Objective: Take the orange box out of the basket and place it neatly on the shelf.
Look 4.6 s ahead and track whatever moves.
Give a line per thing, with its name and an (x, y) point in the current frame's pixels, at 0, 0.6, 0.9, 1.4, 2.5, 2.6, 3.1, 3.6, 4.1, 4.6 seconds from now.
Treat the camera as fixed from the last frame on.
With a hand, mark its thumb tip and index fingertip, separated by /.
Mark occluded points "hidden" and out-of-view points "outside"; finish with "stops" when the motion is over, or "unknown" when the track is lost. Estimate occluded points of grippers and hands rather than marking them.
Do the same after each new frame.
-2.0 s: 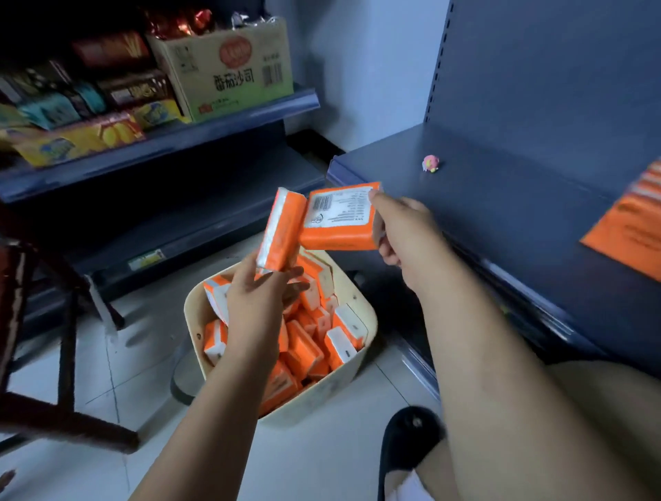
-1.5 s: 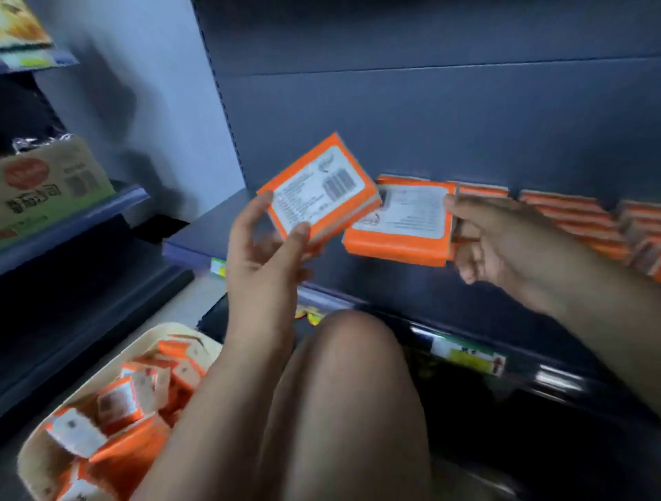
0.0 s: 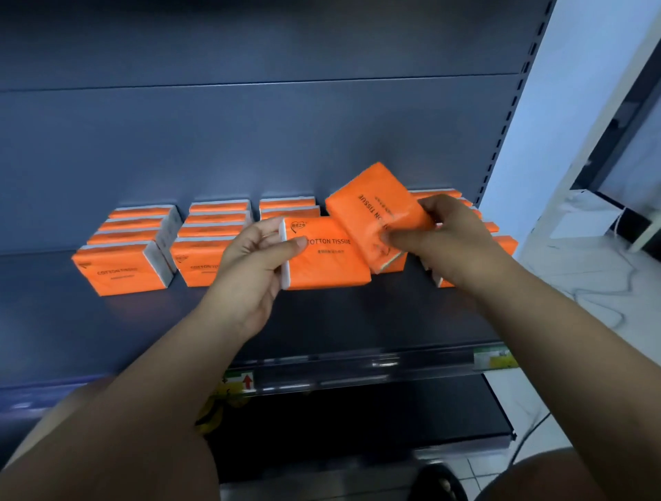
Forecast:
orange tissue pack: (322, 253) (313, 257) (275, 250) (274, 270) (279, 268) (280, 266) (260, 269) (222, 286) hidden hidden
orange tissue pack: (378, 215) (374, 257) (379, 235) (375, 263) (390, 255) (390, 255) (390, 255) (390, 255) hidden hidden
left hand: (304, 246)/(296, 223) (308, 256)/(303, 225) (266, 259)/(251, 222) (265, 273)/(270, 241) (258, 276)/(260, 244) (260, 275)/(261, 242) (255, 259)/(249, 234) (39, 345)/outside outside outside
right hand: (386, 234)/(402, 212) (374, 264)/(372, 219) (396, 240)/(396, 202) (396, 267)/(397, 237) (314, 272)/(306, 260) (313, 270)/(306, 257) (286, 253)/(290, 231) (46, 309)/(84, 252) outside outside

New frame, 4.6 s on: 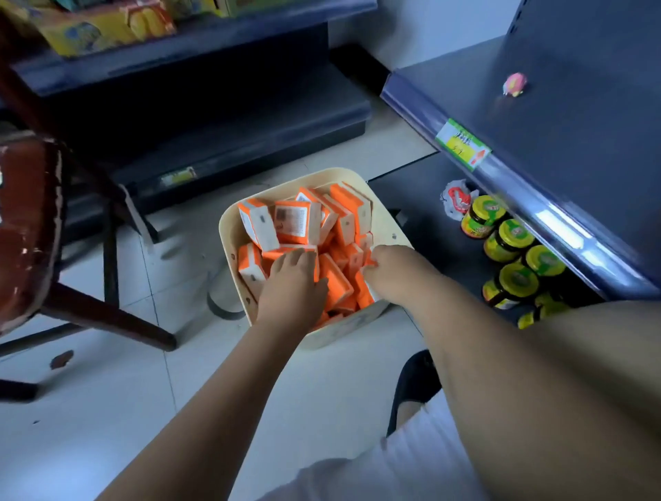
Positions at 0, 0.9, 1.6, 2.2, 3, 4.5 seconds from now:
orange tissue pack: (289, 253) (318, 256) (357, 201) (338, 244) (341, 224) (524, 158)
orange tissue pack: (366, 286) hidden (399, 181) (421, 177) (414, 179) (606, 168)
left hand: (323, 277)/(312, 252) (301, 261)/(296, 258) (346, 198)/(351, 193) (330, 230)/(324, 233) (337, 217)/(323, 209) (501, 152)/(510, 148)
right hand: (367, 264)/(374, 266) (358, 275)/(365, 273) (429, 174)/(427, 143) (402, 214)/(415, 206) (397, 189)/(423, 181) (609, 112)/(562, 155)

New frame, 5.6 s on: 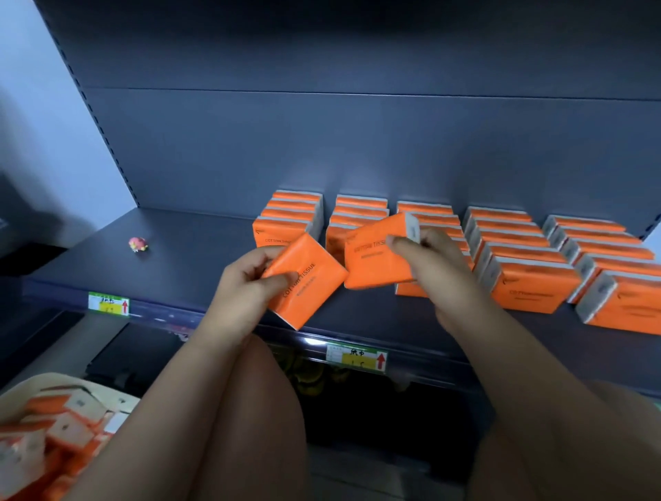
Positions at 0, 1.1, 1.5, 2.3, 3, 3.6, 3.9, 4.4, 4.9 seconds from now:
orange tissue pack: (305, 280) (269, 259) (280, 253) (288, 251) (277, 252) stops
orange tissue pack: (380, 251) (351, 262) (352, 262) (350, 260) (355, 263) stops
left hand: (292, 279)/(298, 258) (249, 264)/(256, 240) (259, 255)/(271, 233) (262, 252)/(274, 228) (49, 369)/outside outside outside outside outside
right hand: (393, 238)/(397, 240) (373, 267)/(374, 240) (381, 266)/(377, 243) (369, 268)/(366, 238) (39, 334)/(73, 281) (1, 476)/(20, 461) outside outside outside

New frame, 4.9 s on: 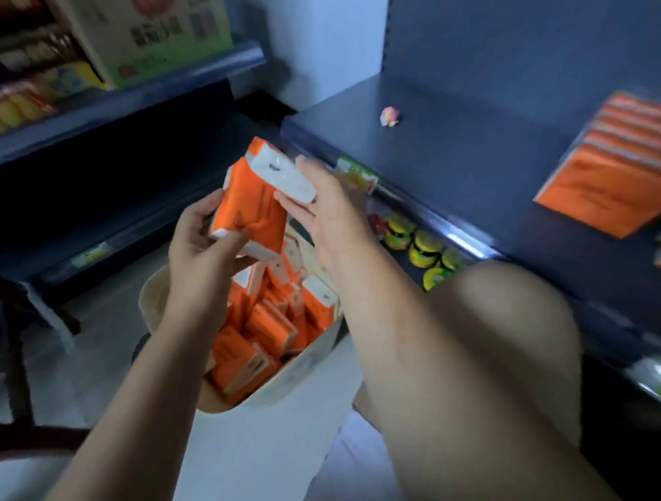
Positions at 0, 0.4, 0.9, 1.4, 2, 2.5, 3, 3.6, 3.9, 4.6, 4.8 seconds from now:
orange tissue pack: (248, 210) (567, 157) outside hidden outside outside outside outside outside outside outside
orange tissue pack: (280, 172) outside outside outside outside outside outside outside stops
left hand: (242, 236)/(229, 200) (522, 174)/(561, 112) outside unknown
right hand: (292, 175)/(292, 169) outside unknown

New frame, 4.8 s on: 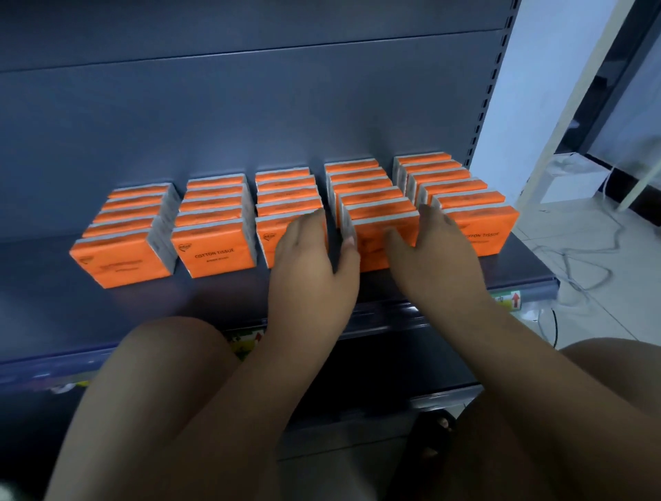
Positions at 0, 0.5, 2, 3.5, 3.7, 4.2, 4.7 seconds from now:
orange tissue pack: hidden hidden outside outside (81, 229) (121, 245) (150, 247)
orange tissue pack: hidden hidden outside (98, 213) (199, 174) (247, 197) (284, 247)
left hand: (347, 236)/(331, 217) (52, 359)/outside outside outside (82, 239)/(1, 184) (121, 268)/(104, 236) (140, 259)/(144, 230)
right hand: (391, 231)/(404, 224) (58, 311)/(92, 243) outside (174, 216)/(173, 212) (250, 183)/(254, 184) (286, 199)/(279, 179) (314, 242)/(306, 223)

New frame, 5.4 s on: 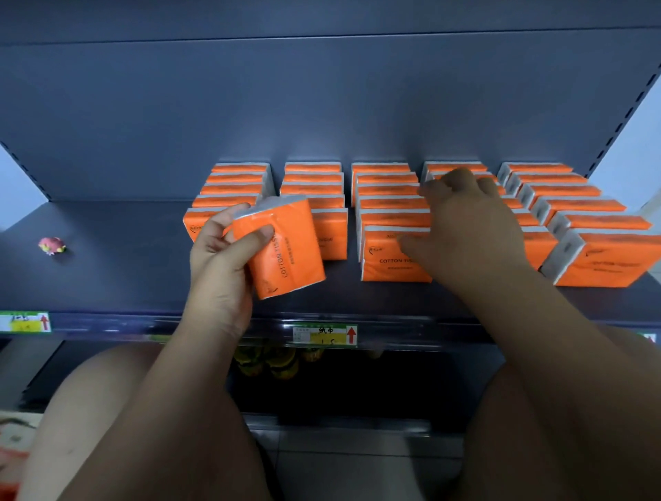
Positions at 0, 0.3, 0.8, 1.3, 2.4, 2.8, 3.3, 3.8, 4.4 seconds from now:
orange tissue pack: (279, 247) (321, 240) (320, 222) (324, 227) (329, 255) (347, 243) (347, 243) hidden hidden
orange tissue pack: (396, 254) (417, 244) (417, 244) (417, 244) (417, 244) (417, 244) hidden hidden hidden
left hand: (270, 231)/(252, 209) (320, 241)/(315, 198) (295, 203)/(273, 193) (298, 215)/(272, 186) (300, 250)/(287, 225) (227, 226)/(181, 184) outside outside outside
right hand: (409, 238)/(425, 196) (331, 249)/(332, 191) (330, 225)/(351, 194) (328, 241)/(352, 200) (340, 262)/(337, 214) (255, 245)/(264, 211) outside outside/(23, 499) (40, 484)/(68, 459)

